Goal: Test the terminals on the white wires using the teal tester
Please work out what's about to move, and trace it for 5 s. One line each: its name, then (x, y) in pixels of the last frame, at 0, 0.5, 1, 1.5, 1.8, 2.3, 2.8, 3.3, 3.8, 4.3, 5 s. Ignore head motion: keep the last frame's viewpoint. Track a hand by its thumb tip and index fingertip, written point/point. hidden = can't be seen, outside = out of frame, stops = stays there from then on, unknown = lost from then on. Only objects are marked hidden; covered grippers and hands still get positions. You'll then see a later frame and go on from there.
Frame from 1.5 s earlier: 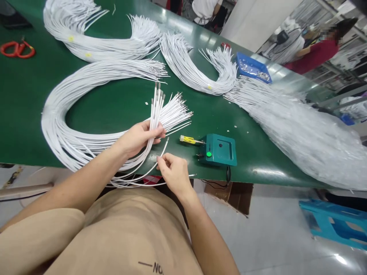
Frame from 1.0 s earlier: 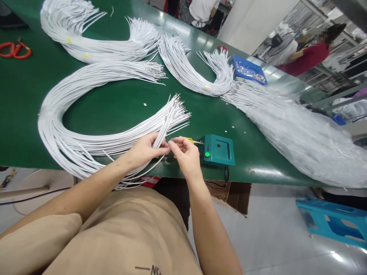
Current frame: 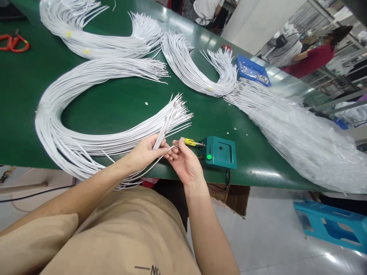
handful of white wires: (161, 137) (165, 138) (173, 137) (174, 134) (174, 135) (173, 134) (168, 132) (159, 130) (159, 137) stops
left hand: (172, 150)/(166, 147) (175, 149)/(177, 139) (182, 147)/(184, 139) (181, 143)/(181, 135) (178, 143)/(181, 136) (178, 144)/(178, 136) (176, 143)/(175, 137) (168, 143)/(167, 137) (169, 149)/(166, 145) (171, 150)/(168, 148) (173, 148)/(171, 142)
right hand: (180, 138)/(173, 142) (177, 143)/(173, 144) (194, 142)/(192, 139) (196, 142)/(194, 145) (195, 141)/(194, 143) (179, 147)/(177, 149) (155, 164)/(157, 168) (156, 157)/(157, 164) (173, 140)/(173, 142) (183, 135)/(174, 140) (178, 140)/(174, 140)

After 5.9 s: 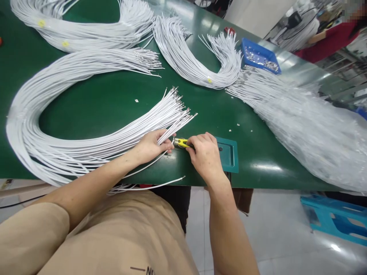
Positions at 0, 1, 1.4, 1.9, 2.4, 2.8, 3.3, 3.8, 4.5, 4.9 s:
handful of white wires: (165, 136) (161, 133) (157, 135) (151, 139) (151, 142) (151, 144) (150, 142) (157, 141) (167, 136) (167, 137)
left hand: (174, 146)/(175, 136) (170, 145)/(172, 134) (165, 143)/(167, 143) (161, 151)/(163, 148) (164, 154)/(160, 152) (164, 156)/(158, 155) (163, 153)/(157, 153) (167, 153)/(170, 142) (174, 145)/(176, 138) (173, 146)/(171, 144)
right hand: (189, 146)/(187, 147) (149, 166)/(148, 169) (143, 175)/(145, 181) (166, 142)/(168, 149) (169, 145)/(165, 144) (172, 138)/(164, 145) (170, 144)/(165, 145) (169, 149)/(165, 152) (190, 146)/(189, 146) (192, 144)/(189, 147)

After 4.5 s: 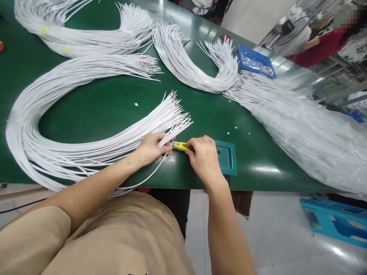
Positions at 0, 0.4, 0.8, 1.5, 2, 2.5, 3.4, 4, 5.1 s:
handful of white wires: (166, 139) (167, 140) (165, 139) (157, 140) (149, 142) (149, 142) (149, 146) (151, 146) (164, 140)
left hand: (173, 148)/(175, 141) (172, 149)/(170, 148) (171, 149)/(171, 142) (163, 148)/(164, 147) (163, 155)/(159, 153) (165, 155)/(159, 150) (164, 155)/(155, 154) (165, 155)/(168, 141) (174, 149)/(172, 142)
right hand: (189, 149)/(188, 149) (190, 147)/(188, 150) (158, 164)/(158, 166) (145, 179)/(148, 186) (170, 143)/(170, 144) (165, 144)/(162, 148) (167, 139)/(163, 148) (167, 148)/(165, 145) (190, 148)/(188, 149)

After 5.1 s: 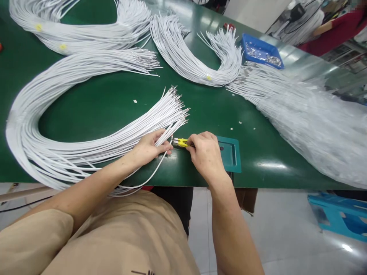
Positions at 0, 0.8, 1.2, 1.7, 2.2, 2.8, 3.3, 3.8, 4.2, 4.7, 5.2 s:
handful of white wires: (164, 137) (166, 136) (162, 135) (158, 147) (149, 142) (149, 142) (148, 142) (157, 138) (163, 136) (164, 135) (161, 135)
left hand: (174, 146)/(173, 139) (174, 147)/(173, 139) (171, 145)/(171, 139) (164, 159)/(166, 154) (165, 153)/(158, 151) (164, 156)/(161, 153) (162, 153)/(158, 151) (167, 149)/(172, 139) (173, 145)/(175, 136) (171, 143)/(173, 135) (169, 142)/(171, 138)
right hand: (191, 145)/(189, 146) (185, 144)/(184, 142) (147, 175)/(147, 180) (175, 138)/(176, 139) (169, 145)/(164, 144) (166, 137)/(161, 148) (166, 145)/(161, 144) (170, 150)/(168, 153) (190, 144)/(188, 145) (190, 143)/(187, 144) (175, 136)/(172, 138)

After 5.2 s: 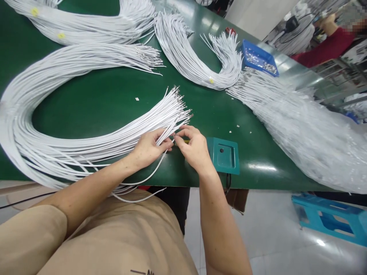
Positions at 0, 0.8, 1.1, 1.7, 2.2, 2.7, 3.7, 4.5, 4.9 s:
handful of white wires: (165, 135) (165, 136) (167, 137) (164, 135) (161, 137) (155, 145) (150, 146) (164, 139) (166, 136)
left hand: (172, 143)/(174, 139) (174, 144)/(175, 137) (172, 144)/(174, 137) (173, 145)/(173, 135) (170, 144)/(170, 146) (171, 157)/(167, 152) (166, 157)/(159, 156) (175, 149)/(176, 139) (175, 146)/(176, 137)
right hand: (178, 137)/(175, 139) (189, 145)/(187, 146) (194, 144)/(189, 147) (169, 156)/(167, 156) (151, 177)/(152, 183) (172, 148)/(170, 150) (172, 149)/(166, 148) (191, 147)/(188, 147) (197, 146)/(189, 147)

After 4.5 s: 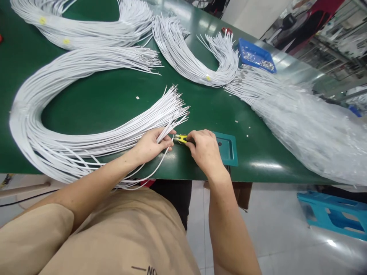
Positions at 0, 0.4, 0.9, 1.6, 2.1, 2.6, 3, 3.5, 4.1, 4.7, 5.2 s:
handful of white wires: (164, 134) (166, 131) (165, 131) (157, 130) (155, 137) (149, 136) (151, 138) (149, 137) (147, 136) (148, 137) (153, 138)
left hand: (175, 142)/(175, 133) (174, 140)/(175, 132) (174, 141)/(173, 135) (165, 137)/(167, 138) (163, 144)/(168, 144) (169, 146)/(157, 144) (169, 147)/(158, 147) (167, 146)/(157, 146) (164, 145)/(157, 145) (165, 149)/(158, 146) (166, 149)/(164, 139)
right hand: (190, 141)/(187, 141) (196, 139)/(188, 141) (190, 138)/(186, 137) (144, 177)/(146, 181) (180, 128)/(180, 132) (172, 136)/(170, 139) (173, 128)/(167, 134) (175, 135)/(170, 138) (173, 137)/(170, 140) (180, 129)/(167, 140) (171, 138)/(166, 137)

